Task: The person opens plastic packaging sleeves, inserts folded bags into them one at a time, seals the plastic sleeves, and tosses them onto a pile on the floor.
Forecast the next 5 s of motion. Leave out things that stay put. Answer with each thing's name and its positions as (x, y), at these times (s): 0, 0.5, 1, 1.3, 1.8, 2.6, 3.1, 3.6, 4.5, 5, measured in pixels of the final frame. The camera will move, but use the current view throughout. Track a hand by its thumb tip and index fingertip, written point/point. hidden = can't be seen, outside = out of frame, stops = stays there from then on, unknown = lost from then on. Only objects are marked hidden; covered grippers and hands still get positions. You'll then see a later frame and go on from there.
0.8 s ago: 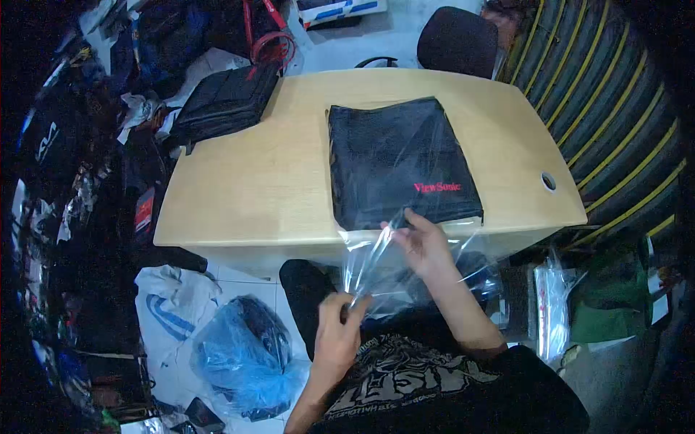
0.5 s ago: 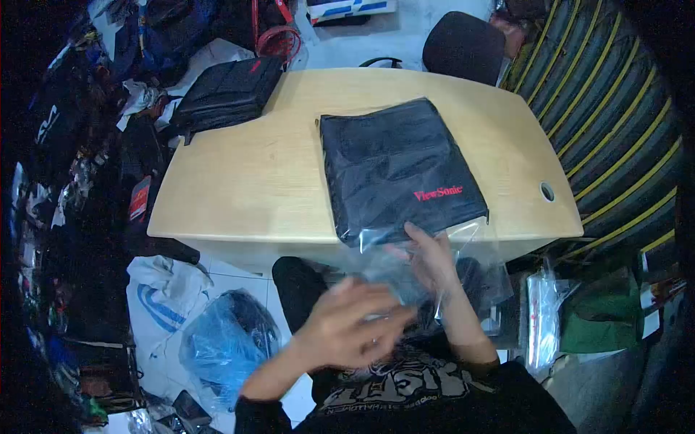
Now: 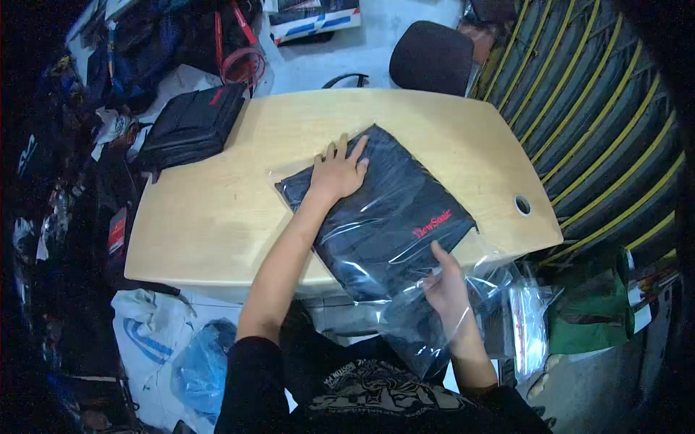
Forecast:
folded black ViewSonic bag: (378, 212) (377, 215) (390, 215) (378, 199) (367, 200) (373, 196) (375, 205) (378, 223) (364, 236) (362, 253)
clear plastic sleeve: (404, 244) (402, 246) (406, 247) (392, 240) (383, 243) (381, 244) (384, 254) (381, 269) (373, 273) (368, 289)
left hand: (365, 160)/(358, 140) (388, 155)/(379, 141) (343, 151)/(342, 137) (441, 266)/(447, 217) (427, 359)/(436, 340) (331, 347)/(334, 326) (324, 342)/(314, 325) (322, 373)/(317, 351) (328, 389)/(320, 376) (337, 379)/(331, 364)
right hand: (435, 243)/(426, 238) (432, 245)/(429, 237) (425, 251)/(427, 237) (412, 270)/(414, 249) (392, 235)/(371, 242) (457, 314)/(482, 280) (471, 311)/(472, 300) (460, 331)/(457, 317) (449, 338)/(444, 323) (387, 368)/(392, 346)

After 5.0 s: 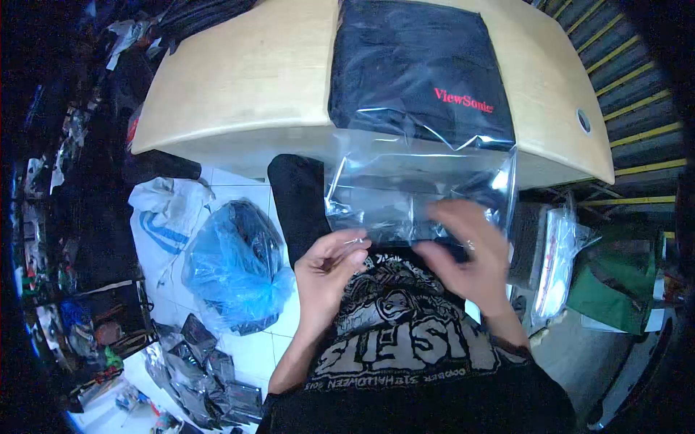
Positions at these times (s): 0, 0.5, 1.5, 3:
folded black ViewSonic bag: (420, 74) (401, 73) (420, 70) (397, 83)
clear plastic sleeve: (420, 128) (404, 129) (416, 141) (401, 128)
left hand: (360, 252)/(355, 231) (331, 252)/(324, 245) (325, 275)/(315, 273) (339, 154)/(351, 158)
right hand: (431, 243)/(445, 208) (365, 238)/(351, 225) (470, 264)/(453, 246) (505, 163)/(490, 158)

